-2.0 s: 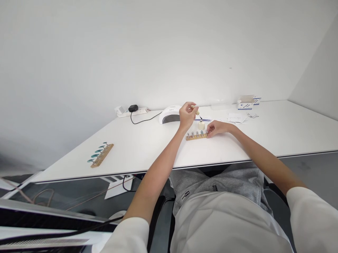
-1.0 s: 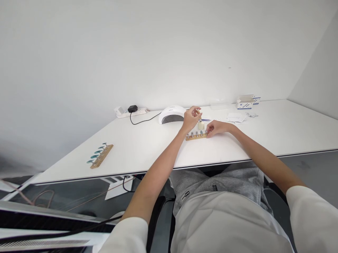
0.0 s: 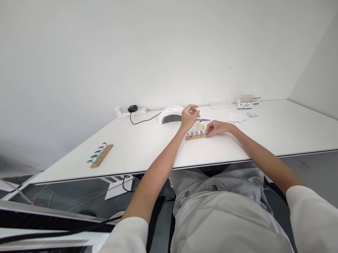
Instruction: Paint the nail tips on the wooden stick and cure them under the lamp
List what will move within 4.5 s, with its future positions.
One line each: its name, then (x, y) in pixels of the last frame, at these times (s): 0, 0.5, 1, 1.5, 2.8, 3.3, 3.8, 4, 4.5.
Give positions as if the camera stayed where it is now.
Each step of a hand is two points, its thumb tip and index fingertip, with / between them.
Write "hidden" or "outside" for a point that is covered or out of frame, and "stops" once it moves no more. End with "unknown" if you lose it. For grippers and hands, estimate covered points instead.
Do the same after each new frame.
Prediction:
gold-capped nail polish brush: (198, 114) (197, 113) (195, 112) (198, 120) (202, 120) (203, 122) (203, 122) (202, 122) (201, 121)
wooden stick with nail tips: (196, 136) (196, 136) (198, 136) (204, 135) stops
left hand: (199, 111)/(198, 108) (198, 108)/(195, 107) (196, 107)/(193, 105) (202, 116)/(199, 114) (205, 117)/(203, 115) (206, 118)/(204, 116) (207, 119)/(204, 117) (206, 118)/(204, 116) (203, 117)/(202, 115)
right hand: (207, 138)/(208, 134) (207, 138)/(208, 134) (210, 138)/(211, 133) (216, 137)/(217, 132) stops

